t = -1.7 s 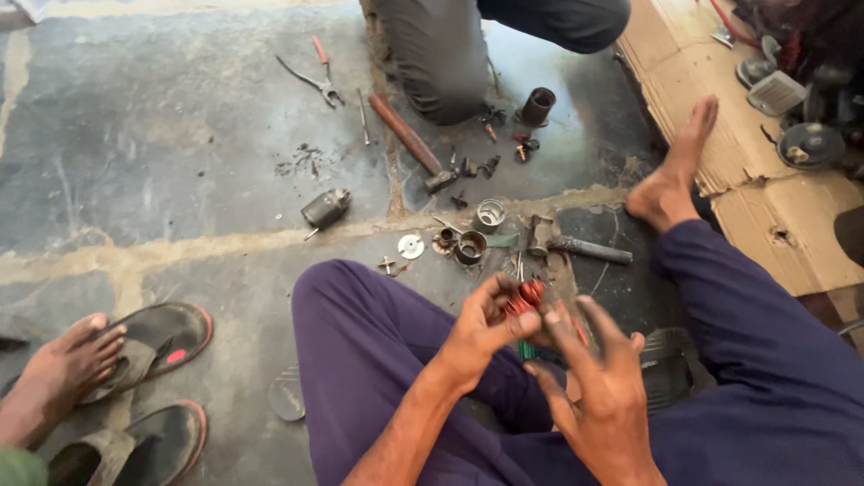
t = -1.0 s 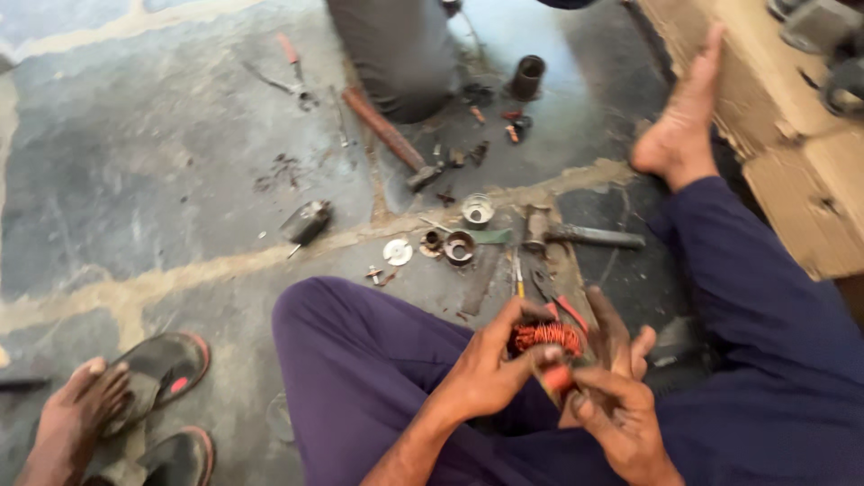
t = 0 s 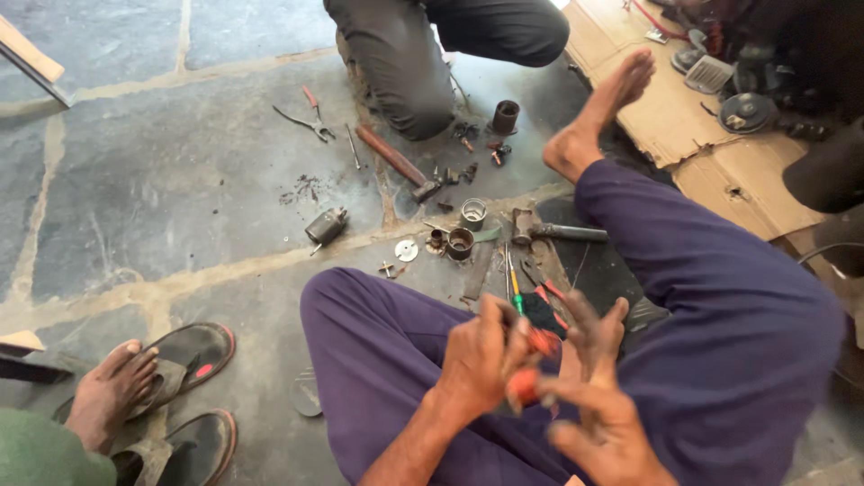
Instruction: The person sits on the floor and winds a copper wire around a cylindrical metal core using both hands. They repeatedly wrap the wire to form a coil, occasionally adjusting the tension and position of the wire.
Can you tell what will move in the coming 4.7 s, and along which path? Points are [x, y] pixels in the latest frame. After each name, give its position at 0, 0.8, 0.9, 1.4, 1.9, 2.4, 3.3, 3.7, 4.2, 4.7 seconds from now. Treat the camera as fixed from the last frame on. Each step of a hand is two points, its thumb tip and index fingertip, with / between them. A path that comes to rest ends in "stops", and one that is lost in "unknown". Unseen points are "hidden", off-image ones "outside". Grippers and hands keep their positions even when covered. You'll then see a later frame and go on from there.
copper wire bundle: [537, 343] [552, 330] hidden hidden hidden hidden [507, 284] [459, 275] [470, 278] [467, 272]
small cylindrical metal spool core: [524, 387] [559, 376] [569, 345] hidden hidden hidden hidden [476, 304] [482, 302] [483, 304]
left hand: [523, 319]/[508, 313] [539, 320]/[516, 301] [542, 347]/[526, 321] outside outside outside [503, 301]/[505, 260] [451, 288]/[445, 266] [455, 282]/[459, 261] [457, 284]/[456, 264]
right hand: [558, 401]/[540, 357] [561, 400]/[567, 367] [578, 371]/[584, 342] [388, 292]/[383, 257] unknown

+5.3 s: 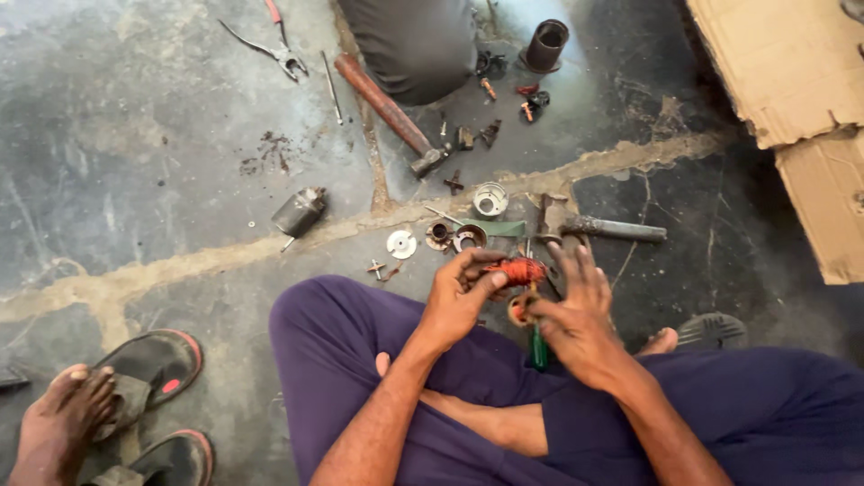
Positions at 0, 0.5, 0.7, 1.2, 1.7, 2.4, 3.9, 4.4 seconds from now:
copper wire bundle: [518, 271] [546, 295] [528, 281] [522, 278] [540, 300] [556, 317] [531, 305] [556, 364]
small cylindrical metal spool core: [522, 311] [521, 315] [520, 317] [517, 324] [534, 303] [558, 275] [523, 319] [574, 337]
left hand: [502, 277]/[505, 257] [523, 295]/[534, 274] [512, 284]/[510, 263] [510, 283]/[506, 262] [515, 302]/[522, 281] [536, 316]/[539, 292] [504, 300]/[514, 282] [524, 350]/[539, 339]
right hand: [545, 320]/[530, 312] [593, 291]/[598, 241] [593, 306]/[557, 267] [571, 319]/[531, 314] [590, 298]/[570, 259] [597, 302]/[564, 266] [546, 373]/[536, 324] [582, 383]/[573, 326]

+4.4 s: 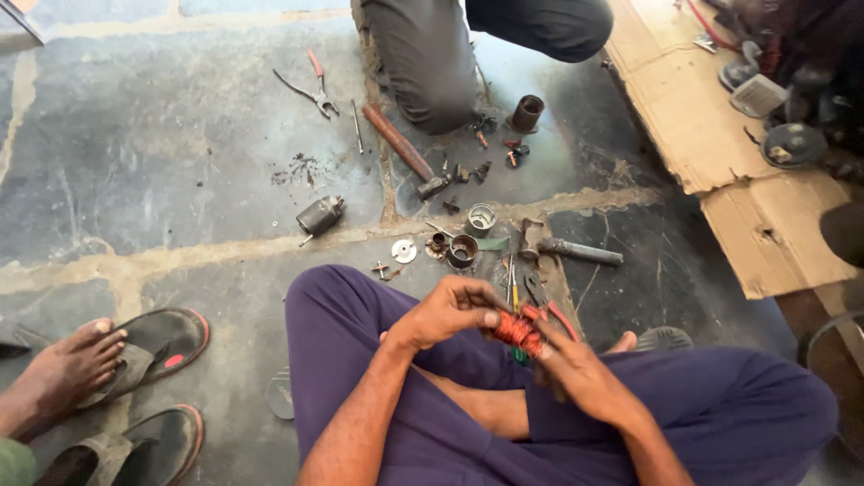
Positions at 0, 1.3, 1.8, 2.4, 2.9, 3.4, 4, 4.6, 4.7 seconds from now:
copper wire bundle: [518, 332] [579, 316] [588, 300] [531, 341] [555, 303] [573, 292] [527, 321] [556, 277] [549, 280]
small cylindrical metal spool core: [532, 312] [561, 348] [543, 332] [519, 286] [548, 310] [557, 307] [525, 285] stops
left hand: [493, 318]/[504, 312] [565, 339]/[558, 279] [542, 330]/[541, 311] [515, 301]/[517, 269] [537, 328]/[545, 290] [549, 322]/[553, 285] [516, 298]/[523, 269] [530, 280]/[532, 269] [524, 276]/[522, 274]
right hand: [539, 346]/[531, 306] [581, 327]/[579, 292] [590, 305]/[585, 288] [551, 345]/[525, 328] [552, 317]/[560, 295] [572, 302]/[581, 285] [533, 324]/[537, 302] [579, 278]/[560, 266] [576, 281]/[556, 263]

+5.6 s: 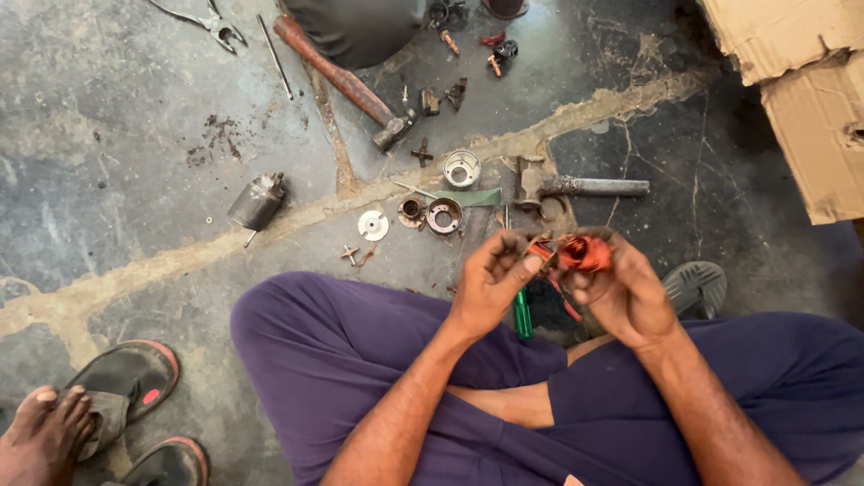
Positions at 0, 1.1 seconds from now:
copper wire bundle: [585, 252] [624, 216]
left hand: [531, 258]/[532, 242] [519, 263]/[505, 228]
right hand: [618, 254]/[582, 235] [643, 212]/[621, 210]

